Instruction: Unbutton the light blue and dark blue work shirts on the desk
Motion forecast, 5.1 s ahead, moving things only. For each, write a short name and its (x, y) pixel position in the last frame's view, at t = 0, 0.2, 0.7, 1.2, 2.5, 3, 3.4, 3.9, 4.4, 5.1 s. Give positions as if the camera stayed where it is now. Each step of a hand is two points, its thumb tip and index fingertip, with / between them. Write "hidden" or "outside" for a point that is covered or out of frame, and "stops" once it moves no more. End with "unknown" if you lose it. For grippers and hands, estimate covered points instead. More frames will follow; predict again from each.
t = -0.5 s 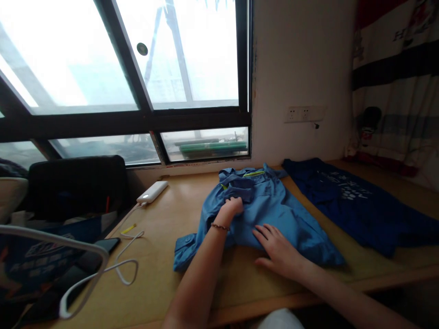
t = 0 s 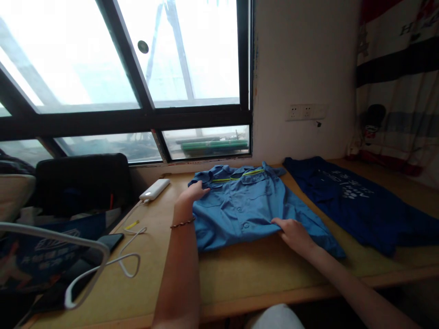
light blue work shirt: (244, 208) (244, 204) (243, 218) (248, 248) (246, 244) stops
right hand: (283, 229)/(272, 223) (276, 207)/(274, 203) (289, 219)/(290, 209) (336, 289)/(316, 274) (247, 199)/(239, 193) (246, 198)/(243, 198) stops

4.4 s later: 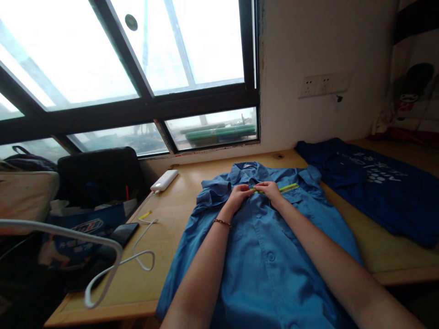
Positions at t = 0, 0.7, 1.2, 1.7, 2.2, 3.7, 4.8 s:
left hand: (256, 192)/(252, 194) (255, 191)/(252, 191) (254, 191)/(251, 192) (254, 190)/(254, 189) (256, 190)/(253, 191) (245, 185)/(242, 181) (250, 193)/(248, 196)
right hand: (254, 187)/(255, 187) (256, 187)/(255, 186) (253, 187)/(252, 184) (255, 188)/(257, 186) (254, 184)/(255, 187) (259, 198)/(251, 191) (254, 197)/(252, 198)

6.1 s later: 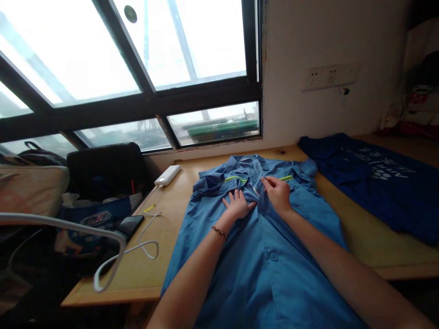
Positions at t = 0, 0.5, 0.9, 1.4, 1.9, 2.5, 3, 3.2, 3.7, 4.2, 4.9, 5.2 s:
light blue work shirt: (258, 228) (254, 219) (256, 223) (255, 224) (256, 225) (256, 225) (256, 224) (257, 225) (258, 225) (254, 223) (253, 215) (254, 217)
left hand: (256, 203)/(242, 192) (248, 188)/(243, 178) (262, 197)/(256, 201) (253, 195)/(254, 196) (253, 193)/(252, 191) (258, 199)/(257, 200) (258, 199)/(258, 204) (258, 198)/(257, 205) (257, 199)/(257, 205) (241, 192)/(242, 192) (241, 183)/(243, 181) (254, 203)/(249, 201)
right hand: (263, 180)/(261, 178) (269, 193)/(260, 188) (267, 190)/(264, 188) (257, 199)/(256, 196) (257, 196)/(256, 197) (259, 194)/(259, 196) (259, 191)/(260, 196) (259, 192)/(260, 199) (260, 191)/(262, 201) (269, 184)/(270, 194) (251, 208)/(255, 198) (251, 210)/(254, 198)

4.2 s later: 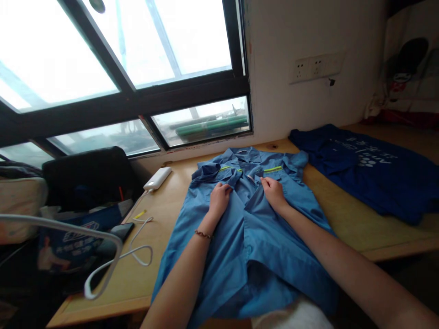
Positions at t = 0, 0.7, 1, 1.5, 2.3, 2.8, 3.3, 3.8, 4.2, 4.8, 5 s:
left hand: (234, 190)/(235, 189) (234, 180)/(235, 178) (247, 199)/(242, 198) (249, 208)/(245, 207) (253, 192)/(254, 191) (252, 191)/(255, 190) (253, 192)/(252, 192) (255, 194)/(250, 197) (259, 195)/(251, 195) (238, 188)/(238, 187) (259, 197)/(253, 200)
right hand: (261, 179)/(262, 190) (244, 205)/(248, 194) (244, 207)/(247, 194) (249, 196)/(247, 197) (252, 188)/(254, 191) (252, 186)/(255, 189) (254, 187)/(257, 191) (251, 188)/(254, 193) (256, 184)/(257, 190) (269, 174)/(268, 178) (269, 173)/(269, 178)

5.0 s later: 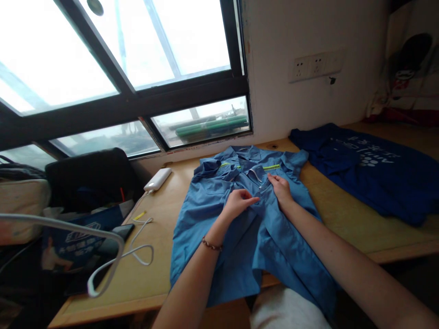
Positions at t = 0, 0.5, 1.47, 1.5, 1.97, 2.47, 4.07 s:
light blue work shirt: (250, 215) (250, 215) (250, 217) (250, 217) (250, 215) (250, 217) (180, 175)
left hand: (258, 198)/(252, 201) (252, 196)/(248, 199) (248, 201)/(249, 203) (248, 201)/(248, 202) (250, 200)/(249, 199) (254, 203)/(249, 211) (190, 182)/(174, 172)
right hand: (269, 174)/(268, 179) (248, 195)/(253, 198) (253, 200)/(253, 200) (253, 200)/(253, 200) (251, 198)/(252, 197) (247, 196)/(250, 201) (286, 177)/(286, 168)

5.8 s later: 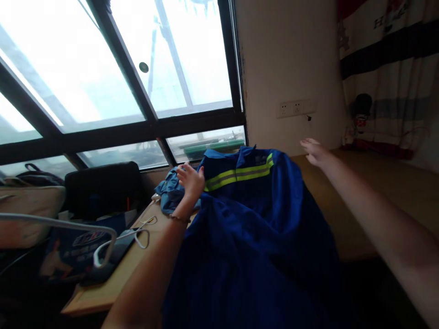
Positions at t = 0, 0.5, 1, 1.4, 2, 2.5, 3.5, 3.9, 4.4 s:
dark blue work shirt: (252, 233) (256, 244) (259, 243) (255, 238) (253, 238) (253, 238) (254, 238) (255, 239) (252, 237)
left hand: (206, 169)/(194, 166) (228, 233)/(230, 227) unknown
right hand: (300, 146)/(300, 143) (273, 220)/(272, 216) (299, 173)/(302, 168) (247, 194)/(243, 192) (242, 195)/(241, 196) (240, 194)/(238, 195) (248, 190)/(248, 192) (249, 186)/(249, 186) (247, 203)/(244, 199)

